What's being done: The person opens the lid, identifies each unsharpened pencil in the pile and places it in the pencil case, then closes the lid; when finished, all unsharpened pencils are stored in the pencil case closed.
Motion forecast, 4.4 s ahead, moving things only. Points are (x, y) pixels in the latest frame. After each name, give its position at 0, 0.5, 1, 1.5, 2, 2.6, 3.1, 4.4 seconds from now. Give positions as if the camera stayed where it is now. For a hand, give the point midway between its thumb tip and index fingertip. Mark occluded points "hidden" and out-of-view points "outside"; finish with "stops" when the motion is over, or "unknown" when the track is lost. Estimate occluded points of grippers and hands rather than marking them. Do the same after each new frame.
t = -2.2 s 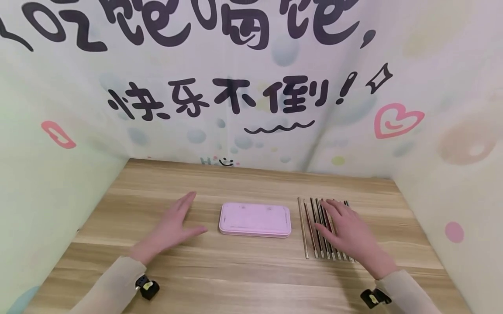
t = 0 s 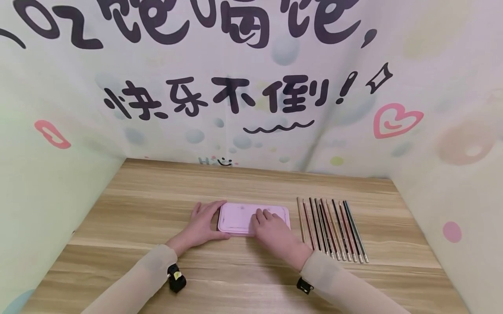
right hand: (255, 222) (252, 220) (250, 219) (252, 219) (253, 220) (252, 220) (255, 225) (279, 200)

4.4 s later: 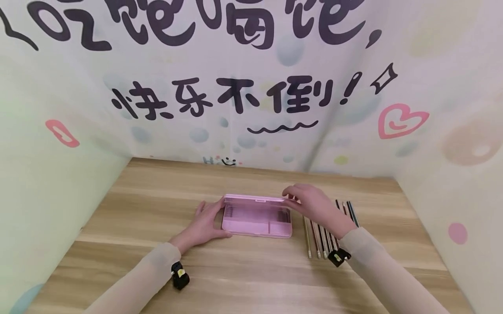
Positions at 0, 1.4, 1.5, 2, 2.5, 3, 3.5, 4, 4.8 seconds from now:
right hand: (283, 200) (283, 187) (284, 187) (284, 188) (294, 189) (305, 210) (303, 228) stops

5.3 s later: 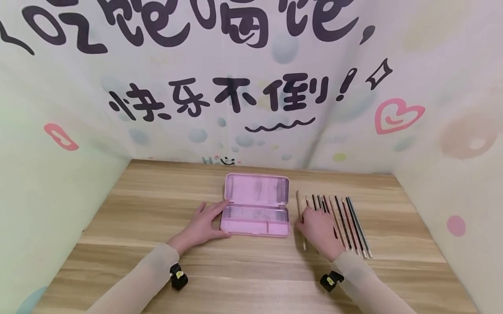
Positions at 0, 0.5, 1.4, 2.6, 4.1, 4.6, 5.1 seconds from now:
yellow unsharpened pencil: (301, 220) (307, 207) (288, 190) (255, 212) stops
right hand: (302, 224) (308, 211) (289, 195) (260, 214) (278, 211) (302, 213) (318, 220)

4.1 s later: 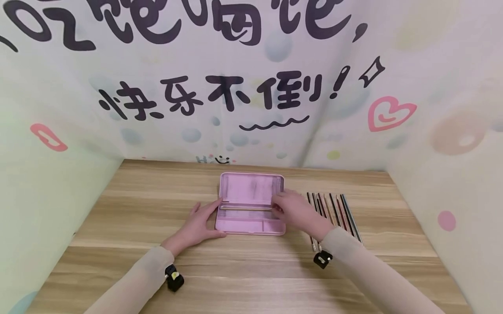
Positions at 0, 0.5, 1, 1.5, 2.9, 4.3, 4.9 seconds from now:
black unsharpened pencil: (310, 202) (310, 202) (310, 202) (315, 222) (317, 212) (270, 199) (252, 211)
right hand: (272, 210) (296, 211) (313, 218) (313, 223) (315, 216) (275, 204) (260, 213)

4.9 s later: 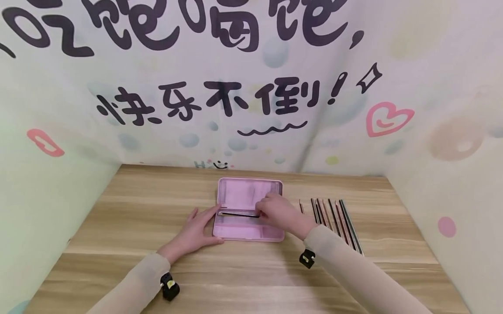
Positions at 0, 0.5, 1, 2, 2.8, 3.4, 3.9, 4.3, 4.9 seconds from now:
dark green unsharpened pencil: (317, 216) (317, 216) (317, 216) (317, 216) (317, 216) (322, 230) stops
right hand: (258, 218) (253, 219) (253, 216) (272, 216) (311, 224) (317, 227) stops

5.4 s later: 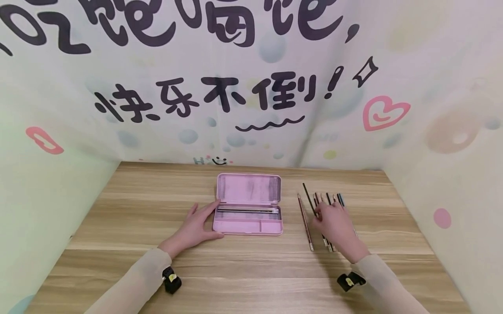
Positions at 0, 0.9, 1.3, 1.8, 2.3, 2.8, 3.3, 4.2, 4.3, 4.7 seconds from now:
dark green unsharpened pencil: (315, 212) (275, 202) (257, 207) (247, 210) stops
right hand: (315, 216) (281, 209) (264, 210) (253, 213) (252, 214) (253, 213) (257, 213) (308, 215) (313, 217) (325, 222)

